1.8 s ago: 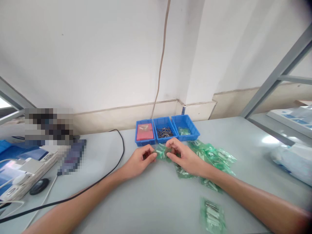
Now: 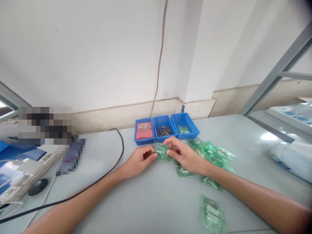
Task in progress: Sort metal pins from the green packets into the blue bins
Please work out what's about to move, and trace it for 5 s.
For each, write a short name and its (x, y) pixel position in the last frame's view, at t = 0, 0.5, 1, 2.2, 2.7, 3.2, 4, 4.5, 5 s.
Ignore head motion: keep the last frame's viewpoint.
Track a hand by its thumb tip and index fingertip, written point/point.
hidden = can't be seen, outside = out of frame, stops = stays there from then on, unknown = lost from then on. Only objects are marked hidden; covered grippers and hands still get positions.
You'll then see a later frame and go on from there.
left hand: (157, 154)/(154, 160) (157, 153)/(154, 160) (155, 149)/(152, 155) (158, 155)/(156, 161) (155, 151)/(154, 151) (156, 153)/(153, 158) (157, 153)/(154, 159) (159, 158)/(159, 154) (160, 159)/(158, 159)
right hand: (167, 150)/(164, 146) (167, 148)/(165, 145) (168, 147)/(165, 142) (169, 150)/(165, 145) (169, 149)/(168, 151) (168, 150)/(171, 156) (168, 150)/(173, 159) (167, 154)/(167, 156) (167, 155)/(168, 158)

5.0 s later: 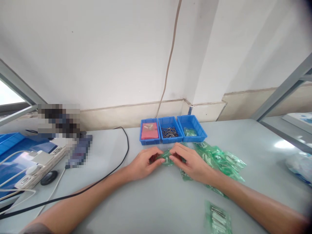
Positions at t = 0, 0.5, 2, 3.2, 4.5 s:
left hand: (165, 160)/(163, 161) (164, 160)/(157, 165) (162, 155)/(157, 160) (163, 159)/(158, 163) (166, 161)/(161, 164)
right hand: (172, 157)/(173, 160) (171, 159)/(173, 161) (171, 157)/(178, 163) (170, 159)/(172, 162) (171, 156)/(180, 164)

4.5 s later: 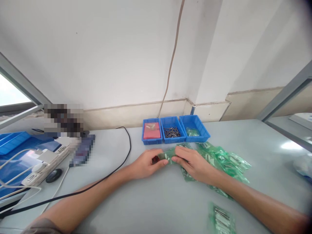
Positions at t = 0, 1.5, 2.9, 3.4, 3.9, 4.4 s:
left hand: (168, 161)/(163, 164) (168, 162)/(164, 165) (166, 159)/(163, 163) (167, 161)/(160, 165) (168, 162)/(161, 165) (164, 154)/(164, 160)
right hand: (174, 156)/(183, 164) (174, 156)/(177, 162) (173, 158)/(180, 163) (172, 159)/(172, 160) (172, 159)/(173, 160) (176, 153)/(175, 152)

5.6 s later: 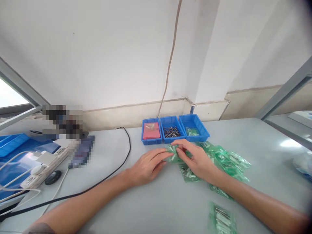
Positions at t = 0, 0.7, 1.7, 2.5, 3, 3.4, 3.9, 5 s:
small green packet of pins: (172, 152) (176, 149) (199, 126) (191, 128) (192, 131) stops
small green packet of pins: hidden (176, 157) (176, 157) (177, 156) (167, 160) (170, 159) (169, 158) (168, 159)
left hand: (163, 163)/(173, 155) (165, 166)/(170, 147) (167, 166)/(173, 153) (168, 168)/(178, 159) (170, 169)/(170, 159) (167, 164)/(168, 160) (167, 165)/(169, 160) (167, 162)/(164, 160)
right hand: (178, 148)/(172, 144) (180, 147)/(175, 144) (203, 124)/(200, 122) (199, 128)/(194, 127) (196, 130)/(190, 128) (177, 166)/(176, 163) (176, 162)/(177, 164) (174, 160)/(174, 162)

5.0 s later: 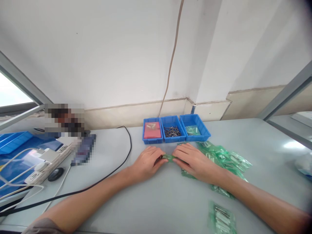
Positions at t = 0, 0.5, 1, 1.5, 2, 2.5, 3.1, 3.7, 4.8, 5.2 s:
left hand: (167, 161)/(164, 159) (166, 161)/(164, 161) (167, 161)/(162, 163) (167, 162)/(163, 164) (170, 165)/(164, 165) (170, 167)/(162, 164) (165, 156)/(164, 155) (166, 158)/(165, 160) (169, 163)/(166, 161) (169, 161)/(165, 161)

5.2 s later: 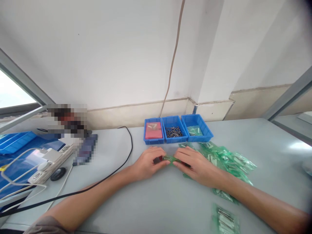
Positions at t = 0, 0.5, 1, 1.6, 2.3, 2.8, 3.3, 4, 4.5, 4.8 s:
left hand: (170, 162)/(166, 162) (172, 164)/(165, 166) (169, 162)/(164, 163) (169, 159)/(164, 160) (167, 156)/(166, 156) (167, 156)/(166, 157) (169, 158)/(167, 157) (169, 160)/(167, 160) (169, 161)/(166, 160) (170, 163)/(167, 160)
right hand: (175, 163)/(178, 167) (176, 163)/(177, 167) (175, 163)/(178, 167) (177, 158)/(177, 162) (178, 157)/(179, 160) (178, 157)/(180, 161) (177, 158)/(178, 162) (175, 162)/(177, 165) stops

